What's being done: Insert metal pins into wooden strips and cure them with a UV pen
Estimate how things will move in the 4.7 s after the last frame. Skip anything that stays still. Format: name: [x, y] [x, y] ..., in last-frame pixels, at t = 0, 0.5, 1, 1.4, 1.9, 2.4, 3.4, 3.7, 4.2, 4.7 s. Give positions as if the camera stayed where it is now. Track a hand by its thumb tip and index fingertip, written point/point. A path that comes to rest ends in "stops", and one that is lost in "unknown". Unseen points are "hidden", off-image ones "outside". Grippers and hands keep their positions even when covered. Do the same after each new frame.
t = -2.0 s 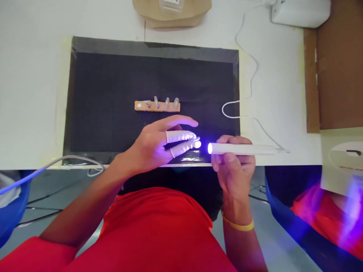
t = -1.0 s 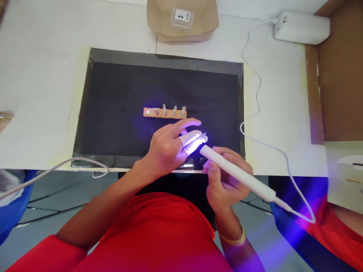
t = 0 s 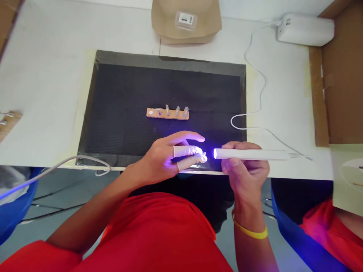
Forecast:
white UV curing pen: [250, 155] [249, 156] [247, 162] [246, 161] [258, 147] [248, 145] [239, 156] stops
metal pin with clear nail tip: [204, 154] [204, 150] [208, 143] [206, 141] [204, 149] [203, 149] [146, 114] stops
left hand: [201, 157]/[202, 156] [202, 154]/[203, 152] [203, 147]/[205, 143] [200, 142]/[201, 139] [201, 146]/[206, 137] [198, 148]/[202, 145] [145, 117]/[146, 114] [149, 113]/[150, 111] [150, 114]/[151, 111] [153, 120]/[147, 108]
right hand: [227, 156]/[235, 149] [225, 157]/[234, 149] [223, 159]/[234, 152] [218, 157]/[230, 150] [226, 154]/[232, 143] [219, 152]/[222, 142] [216, 149]/[227, 144] stops

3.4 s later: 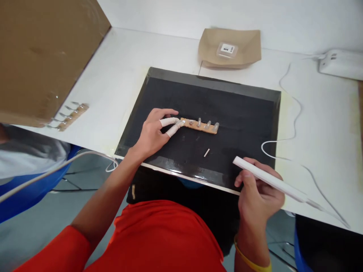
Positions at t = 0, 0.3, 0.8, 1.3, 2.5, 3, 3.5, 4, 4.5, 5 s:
white UV curing pen: [269, 179] [267, 179] [267, 180] [267, 181] [267, 177] [277, 155] [271, 149] [270, 150] stops
left hand: [179, 124]/[180, 122] [182, 121]/[183, 119] [183, 122]/[184, 119] [185, 128]/[182, 116] [185, 129]/[189, 112] [190, 124]/[191, 118] [190, 121]/[188, 120] [194, 120]/[192, 120] [195, 123]/[194, 119] [189, 125]/[193, 118]
right hand: [243, 167]/[255, 164] [241, 167]/[253, 165] [241, 168]/[252, 165] [240, 168]/[253, 164] [239, 168]/[250, 162] [251, 151]/[259, 146] [247, 147]/[254, 142] stops

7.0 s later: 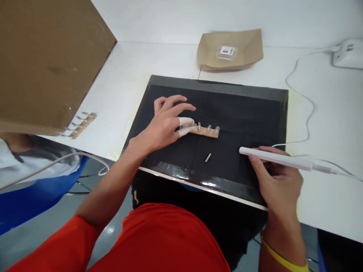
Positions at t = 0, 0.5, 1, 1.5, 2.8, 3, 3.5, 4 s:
left hand: [191, 125]/[192, 125] [191, 128]/[192, 124] [189, 126]/[192, 125] [192, 126]/[189, 124] [190, 126]/[192, 124] [190, 125]/[191, 125] [195, 131]/[187, 124] [194, 136]/[193, 117]

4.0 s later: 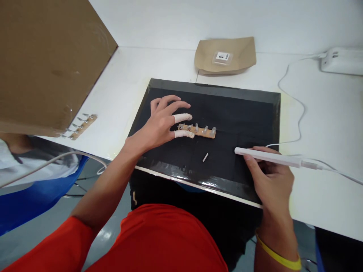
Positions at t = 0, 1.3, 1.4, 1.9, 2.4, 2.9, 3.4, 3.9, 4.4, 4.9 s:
white UV curing pen: [268, 157] [262, 147] [255, 146] [250, 144] stops
wooden strip with pins: [197, 131] [197, 131] [197, 131] [197, 131] [197, 131] [195, 131] [194, 132] [197, 136] [207, 147] [210, 159]
metal pin with clear nail tip: [180, 127] [180, 127] [180, 127] [180, 127] [180, 127] [179, 126] [179, 127] [179, 132] [189, 136] [192, 148]
left hand: [191, 136]/[191, 118] [154, 131]/[139, 115] [153, 131]/[138, 115] [157, 121]/[141, 101] [168, 97]/[158, 87] [168, 97]/[157, 87] [170, 98]/[162, 89] [168, 97]/[161, 90] [168, 97]/[161, 89] [169, 98]/[164, 88]
right hand: [244, 153]/[251, 148] [263, 148]/[273, 137] [254, 145]/[261, 136] [248, 141]/[256, 139] [216, 147]/[242, 125] [214, 136]/[225, 107] [212, 139]/[213, 122] [215, 146]/[223, 130] [226, 164]/[245, 150] [229, 178]/[248, 165]

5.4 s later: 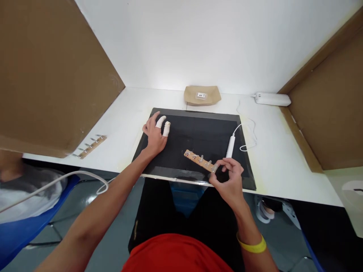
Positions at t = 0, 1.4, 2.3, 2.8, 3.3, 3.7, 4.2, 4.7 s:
wooden strip with pins: [200, 161] [199, 158] [199, 157] [200, 156] [200, 155] [199, 155] [203, 152] [204, 145]
metal pin with clear nail tip: [187, 153] [187, 151] [186, 150] [187, 148] [188, 148] [187, 147] [191, 143] [192, 136]
left hand: [165, 123]/[165, 117] [187, 167]/[185, 150] [185, 165]/[184, 148] [181, 162]/[180, 145] [181, 163]/[180, 145] [181, 162]/[180, 145] [180, 161]/[178, 144] [181, 158]/[179, 148]
right hand: [214, 172]/[222, 160] [211, 168]/[218, 155] [211, 168]/[218, 155] [212, 167]/[220, 154] [212, 165]/[219, 153] [212, 166]/[220, 153] [214, 164]/[225, 153] [215, 158]/[229, 148]

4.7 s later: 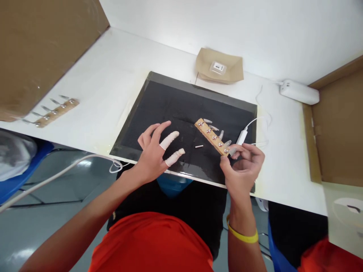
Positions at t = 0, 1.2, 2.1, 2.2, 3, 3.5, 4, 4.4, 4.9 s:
wooden strip with pins: [213, 138] [221, 125] [198, 146] [197, 146] [198, 147] [198, 150] [198, 146] [204, 134] [202, 133]
metal pin with clear nail tip: [201, 123] [201, 107] [181, 136] [179, 136] [182, 137] [182, 138] [181, 138] [189, 126] [189, 126]
left hand: [179, 148]/[178, 134] [181, 146]/[183, 136] [193, 151]/[194, 139] [190, 151]/[192, 142] [191, 155]/[203, 138] [191, 156]/[196, 147] [186, 155]/[200, 132] [189, 140]/[198, 119] [193, 136]/[194, 132]
right hand: [222, 155]/[245, 148] [234, 148]/[269, 131] [213, 160]/[229, 146] [212, 160]/[228, 146] [213, 160]/[228, 146] [211, 160]/[227, 149] [212, 156]/[228, 146] [216, 146]/[231, 134] [216, 142]/[225, 129]

